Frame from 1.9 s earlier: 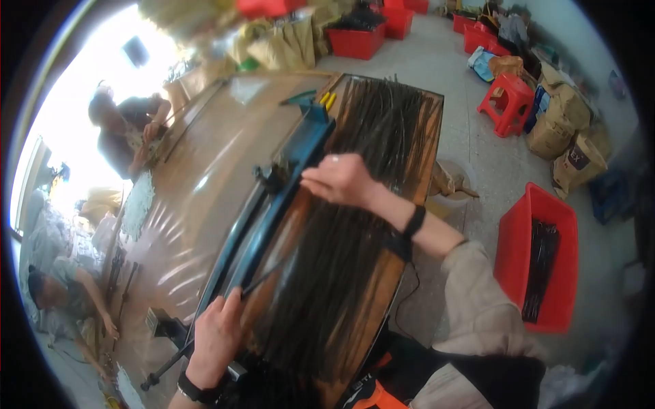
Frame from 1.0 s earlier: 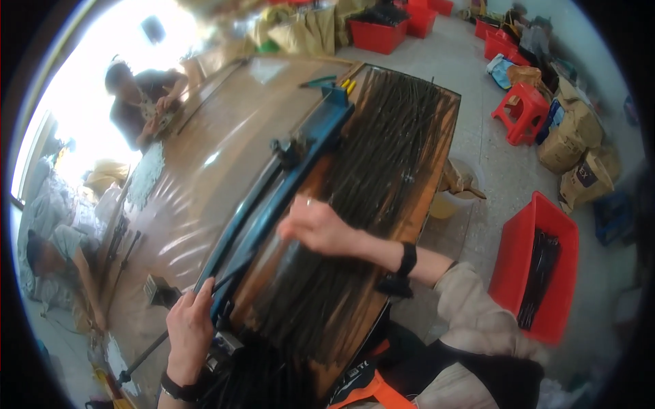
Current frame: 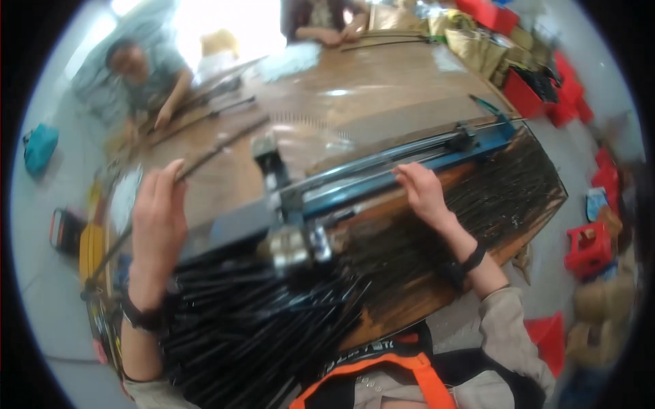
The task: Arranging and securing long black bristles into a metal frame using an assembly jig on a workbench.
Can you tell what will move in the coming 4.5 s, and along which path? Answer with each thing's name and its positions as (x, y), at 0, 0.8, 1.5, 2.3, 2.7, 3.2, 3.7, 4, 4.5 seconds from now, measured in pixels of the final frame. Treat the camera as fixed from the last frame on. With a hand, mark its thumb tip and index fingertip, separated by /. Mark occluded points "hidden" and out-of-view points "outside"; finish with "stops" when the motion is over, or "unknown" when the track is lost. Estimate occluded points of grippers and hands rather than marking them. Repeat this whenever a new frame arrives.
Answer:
black tube shaft: (164, 189) (146, 244) (160, 253) (154, 249) (150, 247) (150, 249) (184, 237) (211, 219) (215, 219)
long thin coil spring: (343, 133) (252, 110) (252, 117) (243, 103) (234, 120) (237, 107) (351, 160) (369, 159) (373, 159)
left hand: (185, 183)/(191, 158) (148, 242)/(145, 221) (163, 244)/(160, 227) (156, 245)/(151, 228) (152, 241)/(148, 224) (153, 243)/(150, 226) (192, 236)/(195, 223) (253, 202)/(249, 200) (257, 203)/(251, 203)
right hand: (391, 177)/(389, 166) (248, 192)/(250, 186) (263, 195)/(263, 192) (252, 187)/(254, 180) (249, 198)/(250, 192) (245, 196)/(248, 193) (407, 146)/(403, 146) (431, 144)/(432, 142) (430, 147)/(427, 141)

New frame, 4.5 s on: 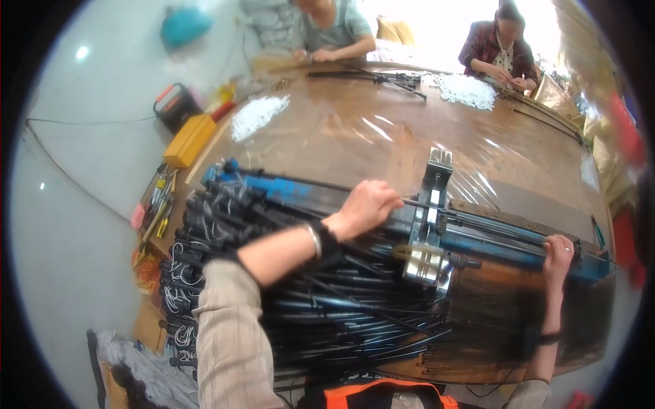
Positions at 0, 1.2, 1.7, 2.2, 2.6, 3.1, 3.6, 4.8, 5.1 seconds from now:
black tube shaft: (343, 189) (321, 151) (348, 115) stops
black tube shaft: hidden hidden hidden hidden hidden (338, 307) (324, 293) (492, 247) (469, 240)
long thin coil spring: hidden hidden (509, 303) (514, 317) (507, 308) (498, 307) (500, 304) (562, 308) (555, 278)
left hand: (400, 203)/(394, 199) (360, 167)/(361, 166) (390, 305)/(389, 300) (401, 309)/(399, 304) (419, 313)/(412, 309) (423, 308)/(422, 302) (397, 310)/(408, 294) (501, 259)/(513, 255) (490, 267)/(502, 258)
right hand: (547, 243)/(548, 237) (459, 314)/(468, 298) (450, 299)/(458, 295) (447, 308)/(445, 302) (461, 309)/(457, 301) (456, 303)/(451, 290) (453, 297)/(455, 295) (580, 296)/(585, 297) (566, 284)/(571, 281)

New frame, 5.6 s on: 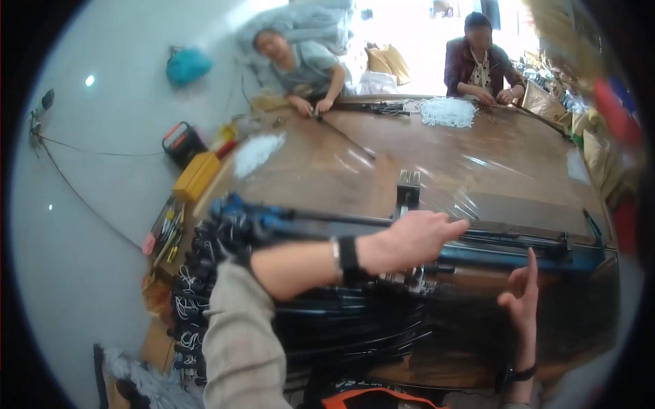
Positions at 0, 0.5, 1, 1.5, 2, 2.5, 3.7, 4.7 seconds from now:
black tube shaft: (353, 220) (365, 232) (337, 229) (295, 172) (266, 193) (298, 210) (343, 216) (348, 193)
long thin coil spring: (507, 243) (471, 258) (478, 270) (483, 151) (404, 129) (462, 225) hidden hidden
left hand: (435, 243)/(453, 231) (377, 242)/(402, 235) (397, 258)/(429, 247) (307, 174)/(320, 157) (267, 197)/(276, 181) (320, 218)/(325, 209) (380, 222)/(373, 222) (341, 215)/(340, 215)
right hand: (515, 274)/(515, 264) (474, 267)/(477, 256) (476, 271)/(481, 258) (445, 227)/(446, 227) (380, 212)/(383, 211) (519, 235)/(517, 233) (467, 276)/(471, 263) (448, 308)/(456, 304)

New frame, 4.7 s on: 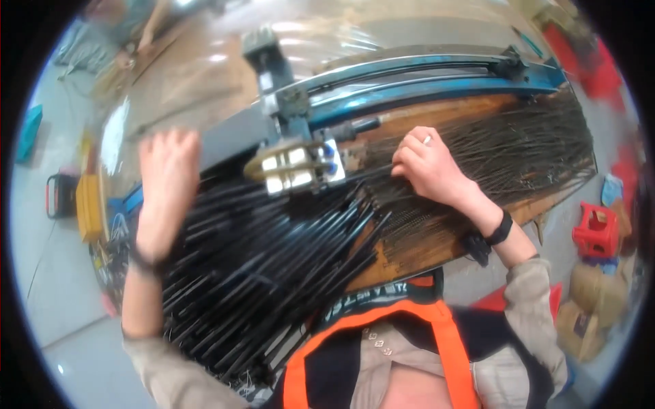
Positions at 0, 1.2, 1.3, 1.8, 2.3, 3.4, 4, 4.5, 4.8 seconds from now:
black tube shaft: hidden (255, 183) (245, 195) (257, 182) (381, 66) (280, 89) (209, 131) (114, 82) (80, 167)
long thin coil spring: (466, 151) (447, 145) (452, 148) (456, 152) (486, 111) (456, 104) (417, 92) outside outside
left hand: (192, 140)/(190, 141) (280, 181)/(300, 151) (288, 186)/(307, 158) (341, 180)/(351, 161) (386, 82)/(411, 70) (323, 96)/(347, 77) (270, 120)/(301, 99) (120, 107)/(122, 74) (95, 157)/(90, 127)
right hand: (392, 169)/(400, 161) (385, 161)/(383, 143) (390, 156)/(384, 142) (403, 168)/(400, 146) (487, 110)/(495, 86) (476, 121)/(477, 112) (416, 105)/(419, 80) (420, 81)/(416, 75) (254, 90)/(255, 84)

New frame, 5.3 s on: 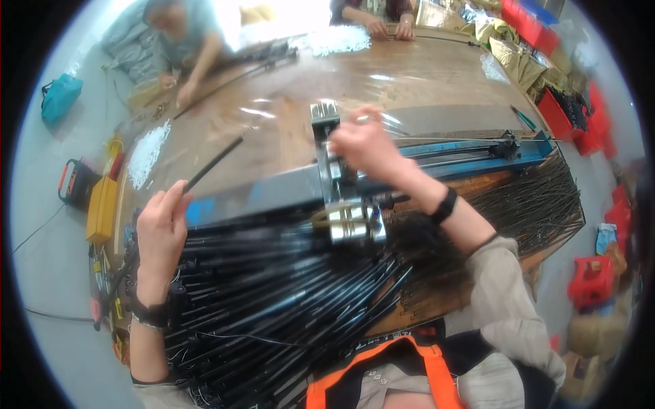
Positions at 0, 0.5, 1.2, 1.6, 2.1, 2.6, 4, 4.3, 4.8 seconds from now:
black tube shaft: (172, 202) (239, 183) (241, 189) (252, 185) (262, 175) (210, 155) stops
long thin coil spring: (399, 137) (416, 149) (407, 154) hidden hidden hidden hidden hidden hidden
black tube shaft: hidden hidden hidden hidden hidden (249, 231) (345, 180) (395, 170) (423, 183)
long thin coil spring: hidden hidden hidden hidden hidden (463, 224) (455, 170) (489, 180) (508, 217)
left hand: (183, 199)/(183, 181) (305, 169)/(295, 168) (305, 173)/(296, 177) (301, 169)/(291, 174) (295, 161)/(294, 162) (289, 232)/(288, 233) (366, 194)/(389, 182) (412, 179)/(433, 169) (436, 197)/(458, 181)
right hand: (333, 146)/(336, 149) (478, 143)/(479, 144) (450, 161)/(446, 143) (412, 207)/(411, 189) (399, 216)/(399, 205) (408, 231)/(410, 225) (454, 184)/(465, 163) (495, 181)/(507, 168) (511, 201)/(517, 198)

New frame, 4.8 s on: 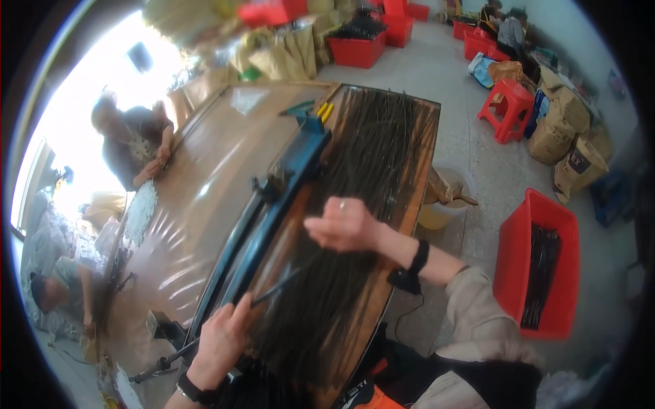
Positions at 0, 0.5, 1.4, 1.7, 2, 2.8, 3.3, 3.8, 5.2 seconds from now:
black tube shaft: (217, 327) (171, 366) (155, 397) (120, 399) outside (170, 390) (175, 390) (174, 384) hidden
long thin coil spring: (327, 245) (266, 285) (206, 289) (143, 241) (125, 289) (229, 261) (227, 263) (199, 308) hidden
left hand: (242, 318)/(242, 290) (191, 347)/(195, 328) (159, 387)/(153, 376) (122, 395)/(114, 387) outside (184, 360)/(180, 362) (185, 357)/(185, 363) (183, 357)/(182, 363) outside
right hand: (314, 231)/(313, 225) (282, 281)/(269, 267) (234, 289)/(225, 280) (193, 317)/(194, 315) (175, 355)/(172, 351) (251, 213)/(251, 211) (250, 217)/(251, 213) (249, 313)/(235, 307) (282, 362)/(272, 364)

